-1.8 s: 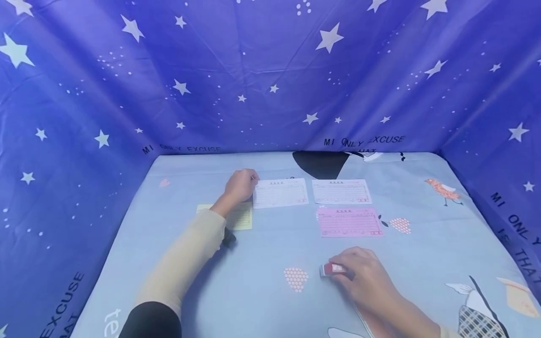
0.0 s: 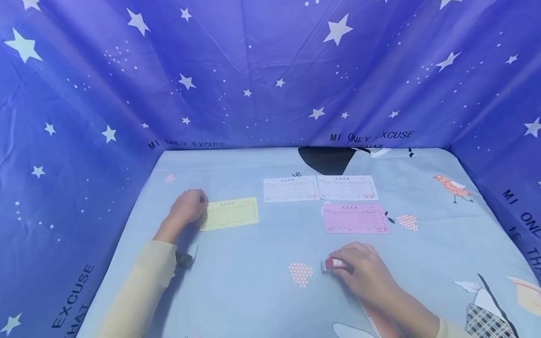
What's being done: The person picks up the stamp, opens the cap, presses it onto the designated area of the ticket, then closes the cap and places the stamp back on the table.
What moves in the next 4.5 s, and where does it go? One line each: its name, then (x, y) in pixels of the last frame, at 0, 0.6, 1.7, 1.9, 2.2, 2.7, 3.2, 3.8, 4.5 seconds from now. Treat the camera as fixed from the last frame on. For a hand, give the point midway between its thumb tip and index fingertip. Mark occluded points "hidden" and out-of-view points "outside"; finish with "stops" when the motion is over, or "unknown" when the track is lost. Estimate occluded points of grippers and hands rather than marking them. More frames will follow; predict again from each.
red stamp: (333, 265) (332, 265) (316, 221) stops
yellow ticket: (229, 213) (237, 210) (286, 218) stops
left hand: (206, 204) (211, 204) (267, 207) stops
right hand: (335, 266) (335, 267) (314, 227) stops

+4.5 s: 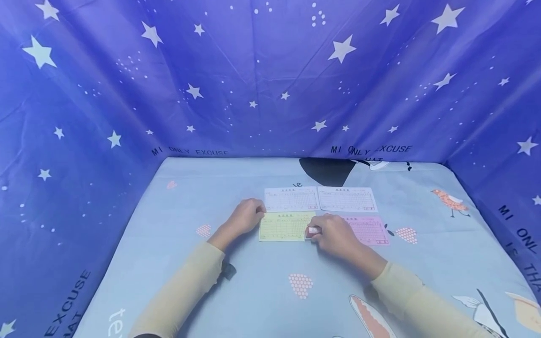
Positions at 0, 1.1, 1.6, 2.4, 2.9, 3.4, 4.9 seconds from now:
red stamp: (313, 231) (312, 231) (312, 231) (312, 231) (324, 232) (344, 242) (327, 248)
clear stamp cap: (192, 257) (192, 257) (192, 257) (192, 257) (191, 259) (222, 258) (317, 256)
left hand: (267, 215) (268, 216) (260, 217) (197, 260) (192, 262) (230, 256) (316, 255)
right hand: (314, 237) (316, 236) (317, 235) (314, 236) (323, 236) (344, 238) (330, 249)

